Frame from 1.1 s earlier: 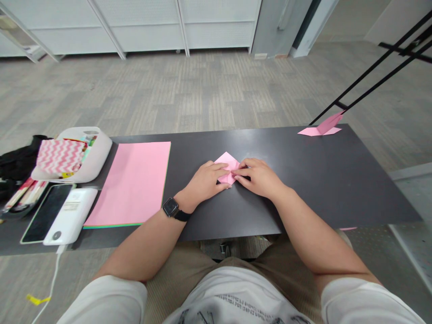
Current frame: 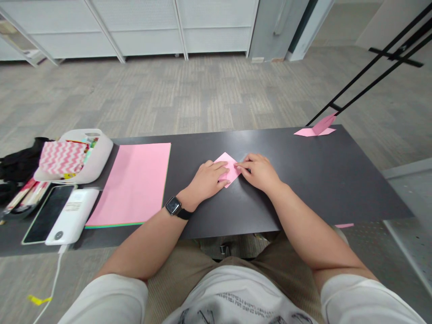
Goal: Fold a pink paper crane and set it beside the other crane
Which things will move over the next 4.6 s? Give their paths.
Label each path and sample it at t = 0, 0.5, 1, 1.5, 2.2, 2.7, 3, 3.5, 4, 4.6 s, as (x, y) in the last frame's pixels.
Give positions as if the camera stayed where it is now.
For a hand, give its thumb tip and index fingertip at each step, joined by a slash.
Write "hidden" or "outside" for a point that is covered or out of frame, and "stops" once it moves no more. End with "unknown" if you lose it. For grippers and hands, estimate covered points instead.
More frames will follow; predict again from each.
left hand: (228, 182)/(230, 170) (228, 182)/(230, 172) (228, 182)/(230, 171) (228, 184)/(230, 168) (224, 178)/(230, 166) (224, 177)/(231, 168) (227, 182)/(229, 168) (228, 183)/(230, 170) (226, 181)/(229, 162) (204, 168)/(209, 168)
right hand: (239, 167)/(234, 166) (241, 162)/(236, 161) (239, 165)/(234, 165) (235, 174)/(231, 173) (238, 189)/(228, 182) (240, 196)/(228, 185) (238, 185)/(229, 180) (243, 167)/(233, 164) (231, 172)/(229, 169) (231, 169)/(227, 167)

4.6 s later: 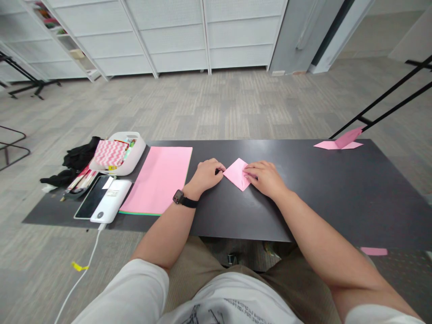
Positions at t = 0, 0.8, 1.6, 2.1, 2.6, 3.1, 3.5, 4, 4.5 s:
left hand: (221, 171)/(226, 173) (222, 174)/(232, 173) (226, 174)/(229, 175) (230, 172)/(231, 170) (232, 179)/(232, 175) (236, 179)/(232, 174) stops
right hand: (247, 175)/(242, 173) (246, 176)/(239, 174) (244, 177)/(239, 176) (244, 183)/(236, 180) (241, 184)/(236, 180) (241, 184)/(238, 181) (241, 184)/(237, 176) (241, 184)/(235, 180) (241, 184)/(234, 178)

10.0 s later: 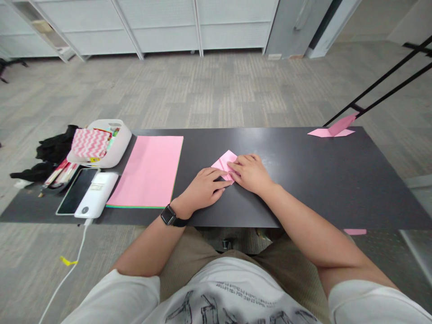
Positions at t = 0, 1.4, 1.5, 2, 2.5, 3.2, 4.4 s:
left hand: (223, 188)/(232, 184) (223, 185)/(230, 179) (223, 182)/(229, 177) (221, 174)/(225, 166) (222, 175)/(226, 169) (228, 178)/(224, 164) (226, 169)/(228, 166)

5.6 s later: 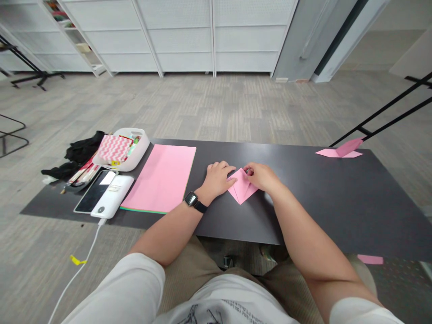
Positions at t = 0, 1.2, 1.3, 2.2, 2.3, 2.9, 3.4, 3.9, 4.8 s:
left hand: (236, 179)/(235, 170) (235, 176)/(235, 175) (234, 175)/(235, 175) (233, 177)/(231, 181) (232, 178)/(231, 181) (233, 183)/(235, 180) (232, 183)/(234, 176) (238, 190)/(234, 180) (240, 189)/(239, 186)
right hand: (249, 177)/(243, 173) (245, 176)/(245, 177) (245, 176)/(246, 177) (246, 176)/(246, 179) (246, 177)/(246, 180) (249, 183)/(244, 181) (249, 185)/(241, 180) (249, 185)/(242, 182) (257, 180)/(250, 178)

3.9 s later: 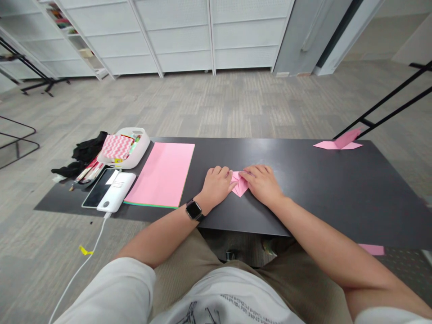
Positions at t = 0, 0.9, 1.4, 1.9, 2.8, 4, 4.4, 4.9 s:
left hand: (236, 183)/(232, 174) (237, 183)/(237, 179) (235, 182)/(237, 179) (233, 178)/(236, 169) (231, 176)/(233, 176) (225, 179)/(227, 180) (228, 176)/(232, 170) (233, 176)/(228, 178)
right hand: (246, 179)/(240, 176) (254, 173)/(248, 171) (249, 176)/(245, 174) (247, 180)/(245, 179) (245, 182)/(237, 179) (242, 184)/(238, 176) (243, 183)/(236, 174) (243, 183)/(235, 173)

